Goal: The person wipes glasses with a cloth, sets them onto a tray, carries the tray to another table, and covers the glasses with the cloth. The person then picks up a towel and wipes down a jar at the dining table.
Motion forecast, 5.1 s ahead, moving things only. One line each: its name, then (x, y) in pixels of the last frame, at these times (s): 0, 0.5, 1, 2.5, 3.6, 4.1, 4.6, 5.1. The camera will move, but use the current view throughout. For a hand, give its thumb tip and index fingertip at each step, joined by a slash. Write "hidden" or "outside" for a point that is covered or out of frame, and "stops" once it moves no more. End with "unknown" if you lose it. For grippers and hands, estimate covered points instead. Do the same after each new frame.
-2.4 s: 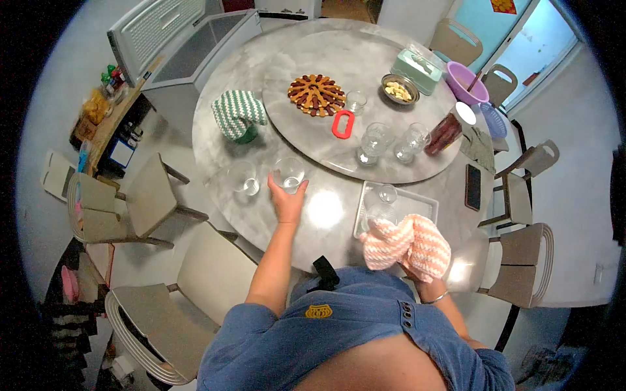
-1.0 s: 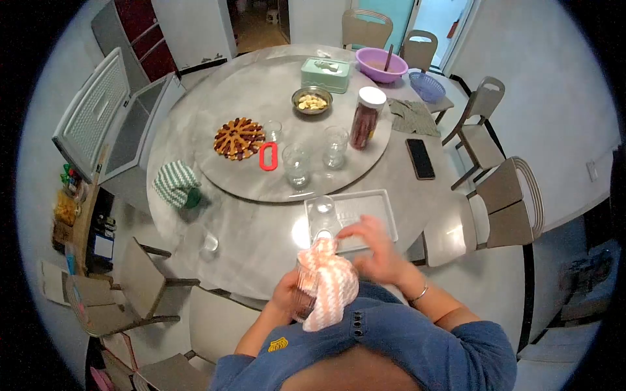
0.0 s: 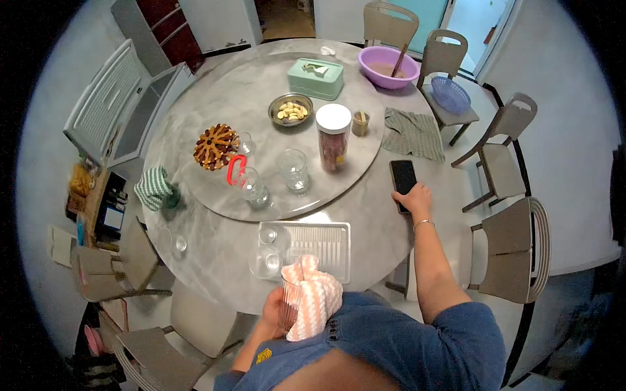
pink and white striped cloth: (314, 299) (318, 310) (297, 325) (277, 318) (310, 344) (319, 317) (336, 302) (328, 310)
ribbed clear glass tumbler: (291, 301) (299, 312) (277, 324) (266, 323) (292, 325) (301, 315) (308, 297) (300, 274)
left hand: (281, 285)/(302, 277) (295, 293)/(291, 264) (270, 310)/(288, 283) (253, 310)/(280, 281) (291, 349)/(258, 318) (300, 299)/(311, 298) (306, 320)/(292, 278) (301, 292)/(287, 265)
right hand: (396, 196)/(418, 188) (311, 303)/(305, 293) (290, 329)/(291, 307) (268, 313)/(273, 301) (305, 306)/(298, 299) (315, 302)/(323, 290) (325, 276)/(322, 273) (317, 288)/(322, 269)

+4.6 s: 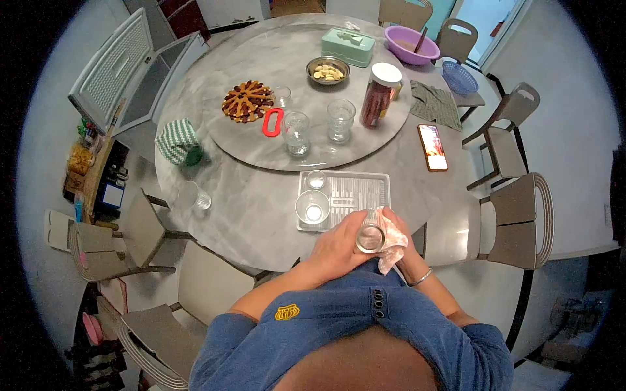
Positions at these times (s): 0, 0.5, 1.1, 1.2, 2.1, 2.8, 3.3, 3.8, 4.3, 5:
pink and white striped cloth: (391, 242) (386, 250) (383, 227) (377, 223) (359, 221) (347, 238) (336, 253) (286, 237) (331, 268) (353, 265)
ribbed clear glass tumbler: (370, 235) (361, 211) (359, 198) (362, 189) (346, 180) stops
ribbed clear glass tumbler: (196, 197) (196, 197) (196, 197) (196, 197) (196, 197) (192, 200) (195, 194) (287, 246) (314, 263) (334, 263)
left hand: (375, 255)/(363, 209) (364, 229)/(354, 199) (351, 225)/(346, 188) (348, 217)/(341, 182) (344, 215)/(333, 185) (198, 205)/(174, 216) (204, 194)/(178, 195) (302, 271)/(284, 218) (297, 227)/(330, 225) (329, 236)/(347, 212)
right hand: (383, 214)/(375, 215) (377, 225)/(377, 209) (373, 204)/(378, 199) (366, 200)/(372, 194) (348, 200)/(352, 186) (363, 222)/(354, 214) (359, 241)/(344, 229) (282, 280)/(282, 258) (322, 255)/(327, 237) (353, 245)/(354, 232)

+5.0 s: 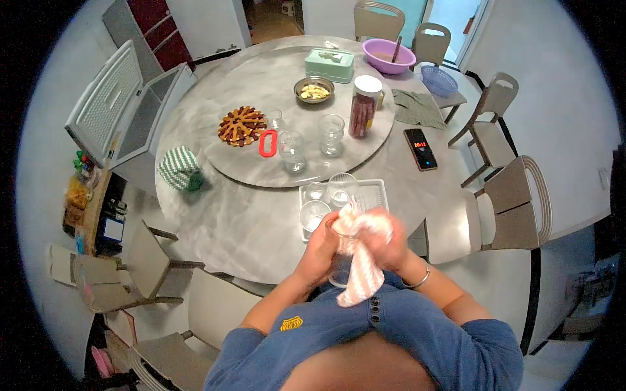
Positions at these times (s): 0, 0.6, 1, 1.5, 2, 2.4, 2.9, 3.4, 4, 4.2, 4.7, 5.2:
pink and white striped cloth: (361, 254) (351, 259) (392, 268) (378, 269) (393, 272) (417, 253) (403, 265) (386, 254) (371, 234) (371, 232) (368, 233) (362, 236)
ribbed clear glass tumbler: (342, 260) (332, 224) (358, 242) (352, 266) (364, 266) (367, 264) (363, 242) (361, 247) (347, 225) (346, 224) (345, 223) (340, 216)
left hand: (335, 229)/(349, 209) (342, 261)/(300, 196) (377, 273)/(336, 210) (366, 265)/(351, 218) (368, 258)/(367, 233) (366, 257)/(375, 239) (369, 266)/(354, 225) (349, 235)/(362, 239) (334, 218)/(348, 220) stops
right hand: (358, 234)/(357, 223) (361, 231)/(343, 198) (370, 223)/(350, 233) (366, 280)/(366, 260) (379, 254)/(385, 250) (395, 229)/(394, 221) (392, 240)/(385, 226) (374, 223)/(370, 224) (356, 208)/(350, 212) (354, 210)/(350, 212) stops

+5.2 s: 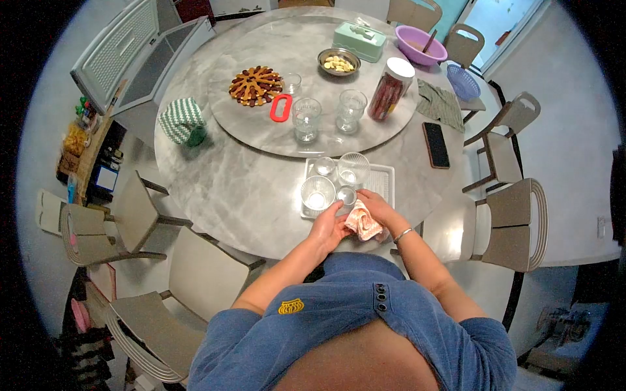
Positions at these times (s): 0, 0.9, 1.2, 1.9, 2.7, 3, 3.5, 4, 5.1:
pink and white striped cloth: (363, 222) (387, 205) (371, 206) (372, 207) (410, 202) (403, 201) (356, 116) (377, 212) (376, 252)
clear stemmed glass: (307, 120) (307, 120) (307, 120) (307, 120) (307, 120) (306, 116) (342, 153) (345, 164) (359, 204)
left hand: (340, 202)/(348, 205) (300, 184)/(298, 177) (315, 165)/(314, 156) (321, 171)/(317, 160) (312, 140)/(286, 122) (320, 120)/(291, 101) (340, 139)/(335, 126) (341, 181)/(330, 137) (371, 236)/(334, 161)
right hand: (356, 194)/(352, 195) (389, 169)/(379, 171) (368, 166)/(361, 167) (365, 168)/(362, 167) (428, 183)/(415, 176) (432, 188)/(421, 176) (355, 175)/(353, 134) (400, 159)/(380, 147) (387, 187)/(366, 187)

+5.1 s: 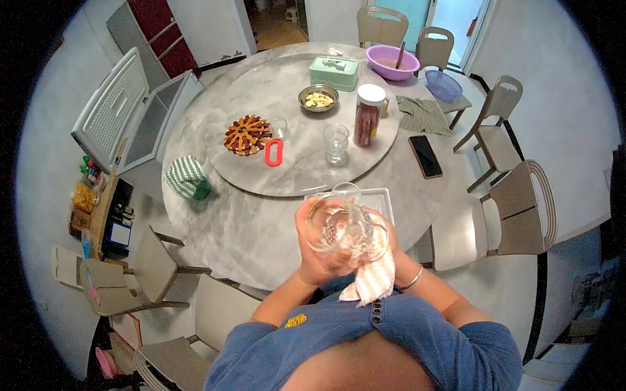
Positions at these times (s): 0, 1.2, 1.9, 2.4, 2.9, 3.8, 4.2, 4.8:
pink and white striped cloth: (374, 269) (373, 263) (409, 231) (389, 258) (388, 248) (410, 252) (403, 227) (409, 214)
clear stemmed glass: (339, 230) (351, 258) (355, 264) (341, 251) (391, 276) (393, 234) (388, 202) (383, 196)
left hand: (353, 255)/(316, 197) (357, 236)/(364, 229) (330, 241)/(366, 231) (353, 288)/(329, 223) (397, 299)/(390, 257) (396, 255)/(384, 214) (390, 221)/(378, 187) (391, 207)/(372, 183)
right hand: (373, 209)/(355, 213) (364, 236)/(367, 228) (425, 188)/(404, 179) (388, 222)/(368, 216) (398, 229)/(383, 231) (417, 226)/(409, 215) (404, 200)/(399, 193) (424, 188)/(410, 188)

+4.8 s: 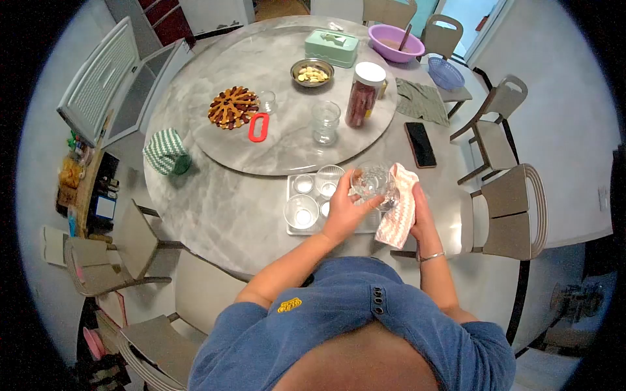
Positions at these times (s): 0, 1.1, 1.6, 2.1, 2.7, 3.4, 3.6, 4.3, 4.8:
pink and white striped cloth: (398, 207) (373, 186) (374, 185) (389, 182) (369, 147) (395, 236) (386, 228) (358, 256) (385, 261)
clear stemmed glass: (373, 186) (354, 188) (355, 184) (360, 184) stops
clear stemmed glass: (326, 123) (326, 123) (326, 123) (329, 115) (332, 141) (345, 218) (339, 217) (339, 255) (369, 261)
left hand: (380, 200)/(361, 171) (350, 206)/(342, 168) (349, 198)/(345, 169) (342, 125)/(317, 97) (348, 134)/(329, 120) (336, 258)/(330, 173) (318, 228)/(326, 188) (323, 215)/(358, 220) (361, 236)/(381, 235)
right hand: (417, 181)/(402, 178) (367, 194)/(372, 164) (363, 185)/(369, 158) (402, 172)/(405, 157) (368, 175)/(375, 145) (391, 184)/(366, 182) (395, 182)/(371, 185) (352, 223)/(356, 210) (399, 225)/(390, 215)

